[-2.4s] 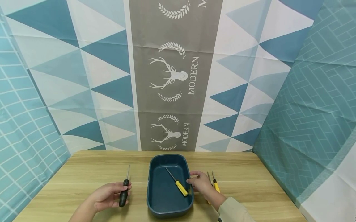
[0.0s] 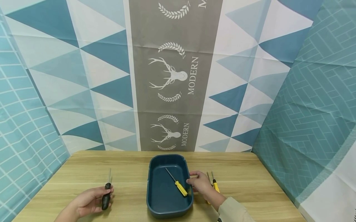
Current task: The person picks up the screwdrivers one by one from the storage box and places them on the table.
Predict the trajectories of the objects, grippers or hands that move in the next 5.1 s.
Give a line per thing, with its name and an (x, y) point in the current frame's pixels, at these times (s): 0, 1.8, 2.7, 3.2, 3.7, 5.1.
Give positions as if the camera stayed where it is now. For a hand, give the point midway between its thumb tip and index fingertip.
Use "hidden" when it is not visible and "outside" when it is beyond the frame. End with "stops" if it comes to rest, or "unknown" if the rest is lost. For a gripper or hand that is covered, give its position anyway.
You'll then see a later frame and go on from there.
black-handled screwdriver: (107, 189) (90, 193) stops
left hand: (106, 192) (89, 197) unknown

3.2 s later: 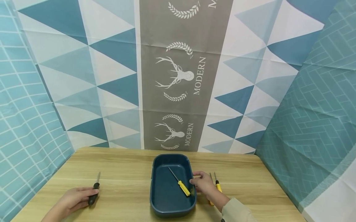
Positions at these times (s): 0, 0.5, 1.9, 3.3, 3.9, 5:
left hand: (89, 193) (91, 193) (86, 193) (104, 172) (113, 171) (124, 171)

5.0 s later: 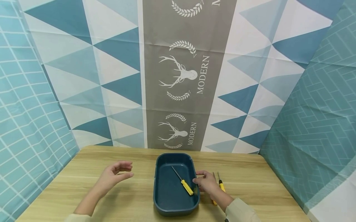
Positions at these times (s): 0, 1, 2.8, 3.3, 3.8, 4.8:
left hand: (127, 170) (143, 170) (166, 172) (173, 176) (176, 180) (181, 184)

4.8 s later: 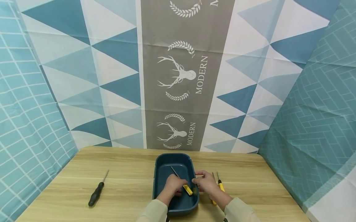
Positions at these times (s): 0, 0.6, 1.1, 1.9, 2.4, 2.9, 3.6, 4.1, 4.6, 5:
yellow-handled screwdriver: (182, 182) (182, 182) (182, 182) (181, 181) (180, 179) (180, 177) (177, 175) (171, 176) (159, 173) (152, 173)
left hand: (180, 185) (180, 185) (181, 186) (178, 187) (178, 185) (177, 182) (175, 180) (168, 181) (155, 178) (148, 177)

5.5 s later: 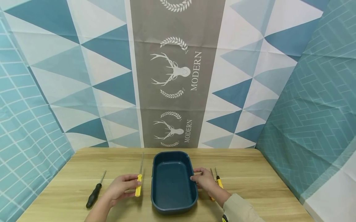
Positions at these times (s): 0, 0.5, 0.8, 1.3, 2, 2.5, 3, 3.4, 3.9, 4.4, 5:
yellow-handled screwdriver: (140, 176) (132, 179) (127, 181) (123, 183) (120, 185) (118, 185) (117, 186) (117, 186) (117, 186) (117, 186) hidden
left hand: (135, 181) (127, 184) (122, 186) (118, 188) (114, 190) (113, 190) stops

